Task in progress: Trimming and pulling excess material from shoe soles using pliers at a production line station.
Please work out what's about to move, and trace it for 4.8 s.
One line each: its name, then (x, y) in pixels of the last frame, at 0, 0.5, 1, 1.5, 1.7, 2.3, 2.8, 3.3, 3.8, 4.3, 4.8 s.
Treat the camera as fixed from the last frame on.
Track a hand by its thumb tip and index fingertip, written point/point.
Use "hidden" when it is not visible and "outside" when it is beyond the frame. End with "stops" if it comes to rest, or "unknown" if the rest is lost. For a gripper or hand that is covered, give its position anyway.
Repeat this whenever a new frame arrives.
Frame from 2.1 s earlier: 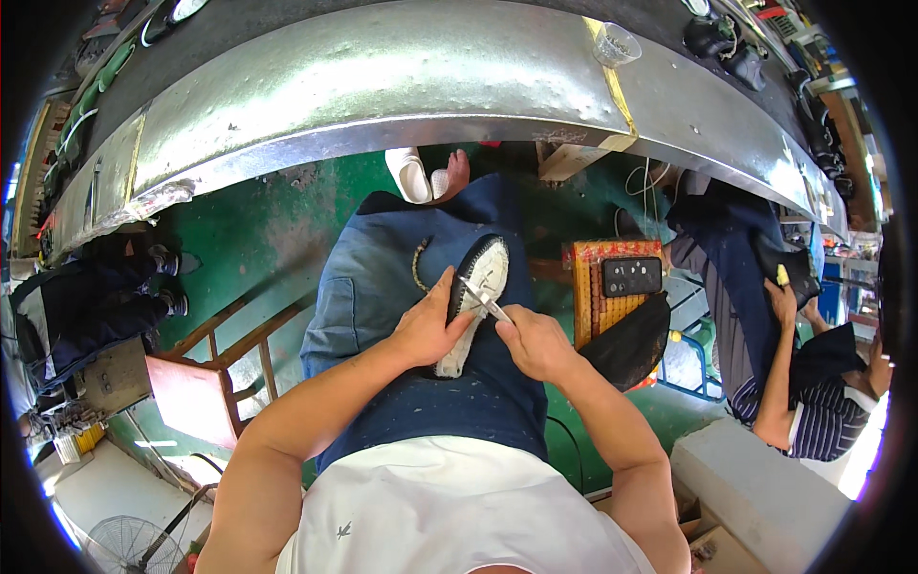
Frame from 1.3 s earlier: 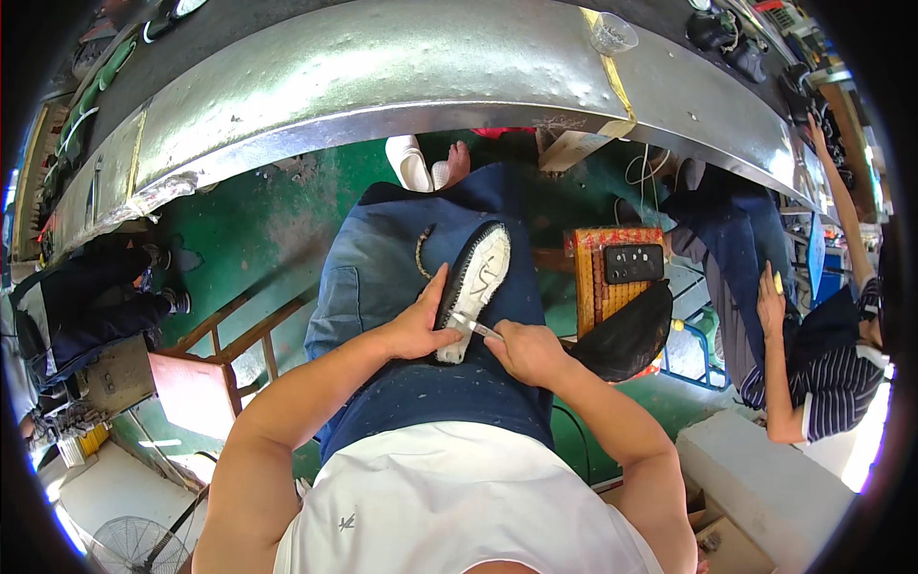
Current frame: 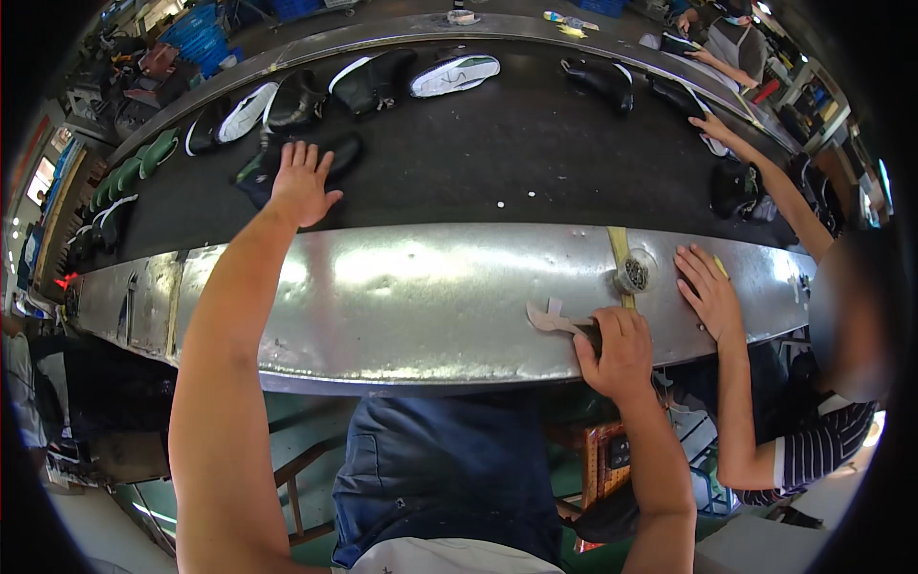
metal lasting pliers: (562, 321) (563, 342) (557, 343) (554, 327) (558, 312) (565, 484) (434, 512) (424, 489) (437, 494) (442, 486) (405, 453)
black ankle boot with white insole: (294, 168) (313, 178) stops
black ankle boot with white insole: (452, 76) (452, 76) (480, 82) (389, 336) (445, 485) (461, 509) (377, 515) (382, 513) (387, 515) (390, 523) (387, 511)
left hand: (335, 189)/(330, 145) (436, 106)/(405, 77) (481, 108)/(454, 113) (376, 431)/(374, 339) (425, 525)/(410, 452) (516, 506)/(515, 469) (382, 486)/(374, 447) (385, 478)/(379, 443) (392, 485)/(386, 454) (399, 503)/(389, 467) (390, 488)/(382, 453)
right hand: (582, 339)/(597, 317) (580, 355)/(598, 329) (575, 356)/(592, 331) (571, 340)/(588, 321) (574, 329)/(591, 312) (552, 509)/(552, 494) (443, 546)/(439, 526) (435, 516)/(441, 515) (441, 513)/(440, 496) (442, 521)/(440, 502) (410, 500)/(420, 461)

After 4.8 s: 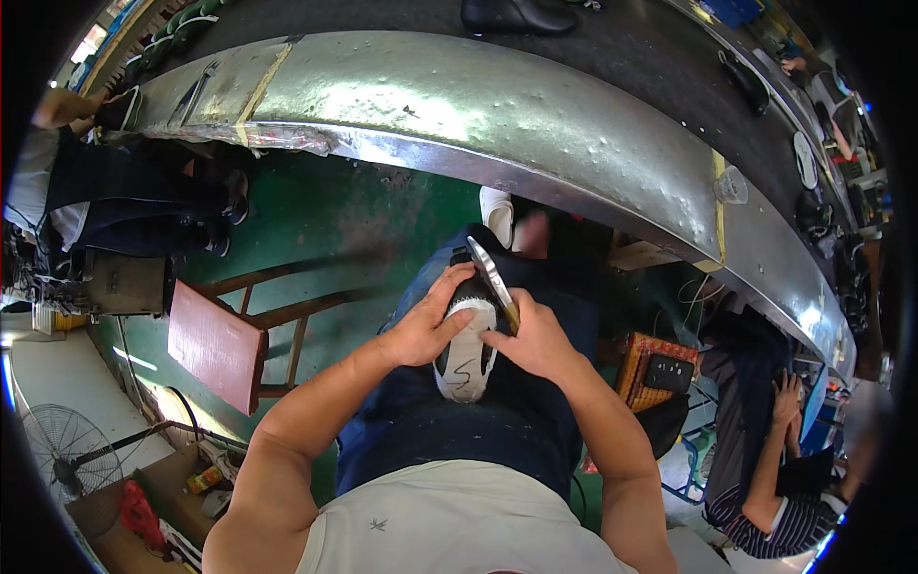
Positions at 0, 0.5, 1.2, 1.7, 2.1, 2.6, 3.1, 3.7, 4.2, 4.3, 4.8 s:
metal lasting pliers: (495, 281) (512, 264) (514, 330) (507, 342) (516, 350) (536, 313) (529, 375) (585, 329) (575, 302) (595, 315) (601, 364)
black ankle boot with white insole: (466, 337) (466, 333) (471, 336) (472, 339) (468, 339) (476, 333) (509, 333) (535, 313) (565, 367) (554, 361) (519, 351)
left hand: (469, 317)/(474, 272) (463, 310)/(469, 269) (475, 310)/(476, 265) (472, 320)/(480, 274) (476, 292)/(477, 266) (462, 348)/(453, 295) (484, 381)/(475, 318) (510, 367)/(515, 287) (508, 385)/(571, 339) (542, 373)/(556, 306) (569, 320)/(533, 312)
right hand: (483, 338)/(504, 297) (499, 319)/(500, 297) (518, 365)/(516, 343) (507, 370)/(513, 356) (524, 388)/(524, 378) (506, 354)/(523, 342) (514, 367)/(510, 349) (539, 365)/(557, 329) (578, 347)/(557, 325) (580, 347)/(567, 331) (582, 381)/(580, 369)

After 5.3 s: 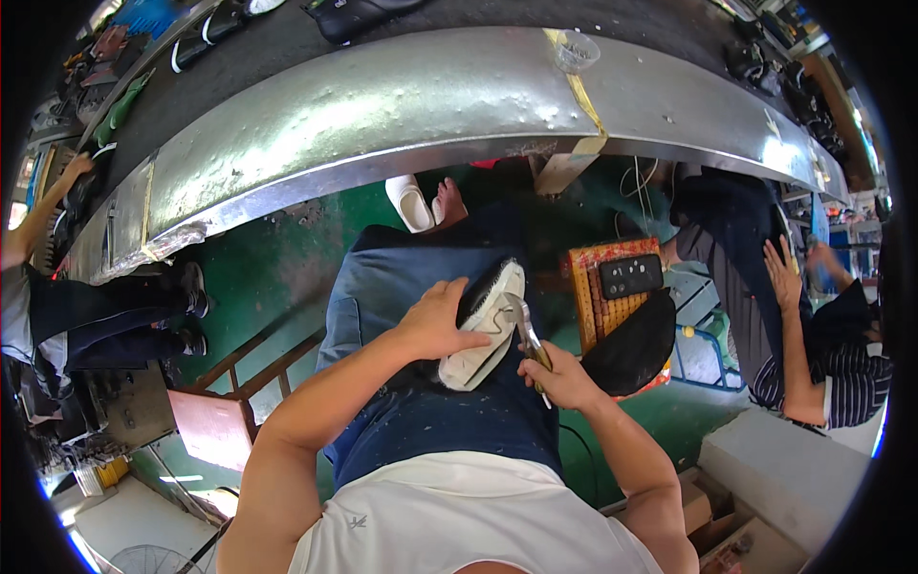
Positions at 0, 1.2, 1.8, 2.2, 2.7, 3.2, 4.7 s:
metal lasting pliers: (526, 333) (513, 333) (520, 344) (533, 340) (531, 336) (531, 297) (477, 361)
left hand: (484, 331)/(464, 278) (459, 314)/(459, 298) (480, 348)/(467, 290) (489, 343)/(476, 283) (475, 338)/(496, 303) (477, 338)/(493, 300) (472, 333)/(468, 275)
right hand: (525, 362)/(522, 352) (541, 357)/(556, 345) (539, 349)/(531, 331) (548, 360)/(546, 335) (534, 359)/(538, 349) (536, 305)/(531, 324) (491, 376)/(503, 366)

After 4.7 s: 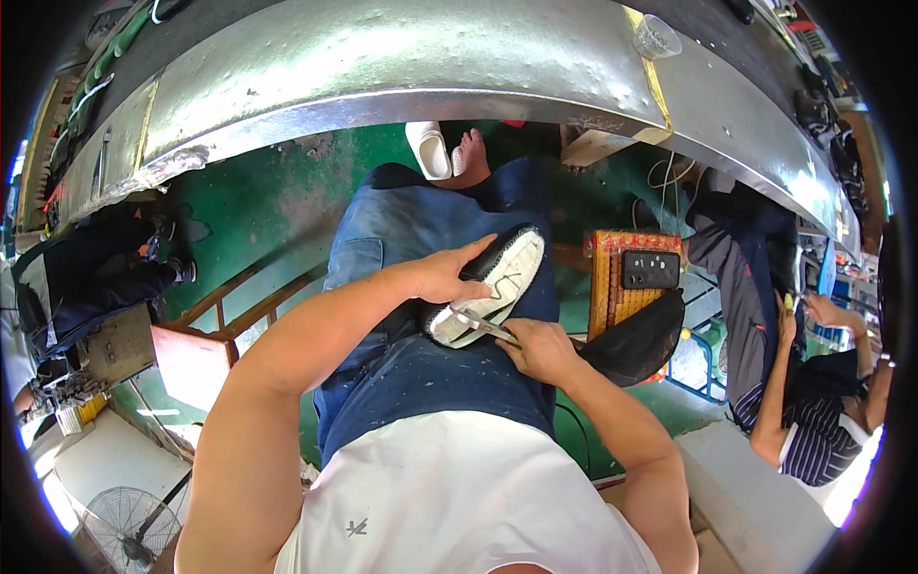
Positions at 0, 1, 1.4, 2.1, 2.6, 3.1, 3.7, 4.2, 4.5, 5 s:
metal lasting pliers: (488, 327) (512, 326) (555, 307) (554, 228) (570, 285) (553, 283) (548, 276) (453, 287) (448, 304) (453, 340)
black ankle boot with white insole: (485, 287) (494, 292) (486, 280) (472, 280) (496, 267) (471, 317) (433, 309) (381, 312) stops
left hand: (487, 297)/(490, 236) (474, 341)/(469, 263) (520, 235)/(500, 237) (460, 328)/(447, 254) (444, 311)/(457, 256) (431, 317)/(427, 303) (389, 311)/(412, 298) (327, 290)/(301, 246) (331, 268)/(331, 266) (337, 267)/(332, 266)
right hand: (500, 346)/(513, 337) (518, 347)/(526, 341) (549, 316)/(535, 328) (536, 256)/(537, 253) (553, 316)/(554, 298) (538, 315)/(539, 301) (555, 325)/(554, 299) (439, 339)/(442, 309) (452, 348)/(453, 323) (508, 362)/(493, 325)

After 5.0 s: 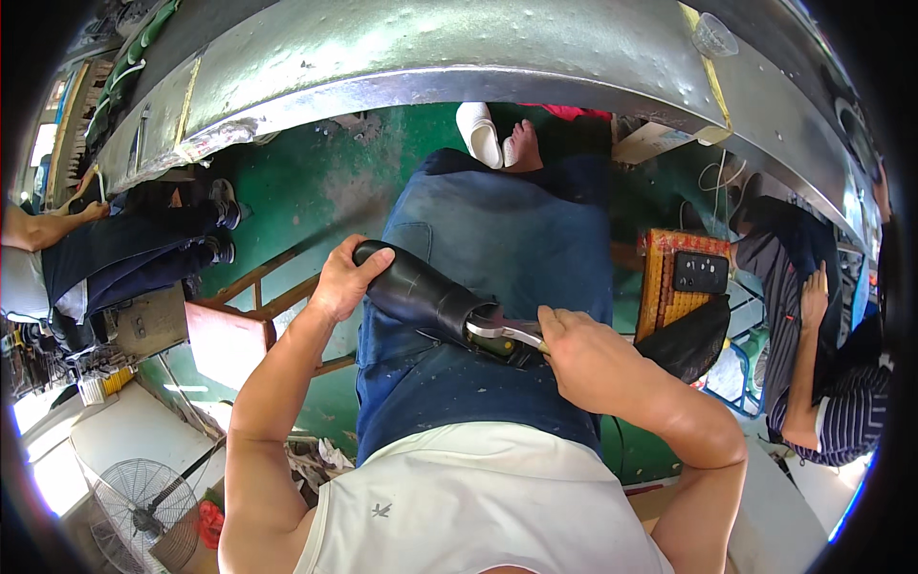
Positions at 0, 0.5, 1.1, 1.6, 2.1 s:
metal lasting pliers: (509, 331) (517, 341) (636, 330) (622, 324) (597, 310)
black ankle boot with white insole: (438, 303) (454, 315) (469, 295) (518, 299) (513, 280)
left hand: (389, 250)/(382, 249) (450, 273)/(427, 278) (472, 301)/(465, 265) (521, 254)/(531, 283) (496, 289)/(497, 255)
right hand: (564, 357)/(551, 318) (547, 363)/(564, 353) (623, 374)/(623, 365) (606, 351)/(602, 342) (597, 350)/(593, 327)

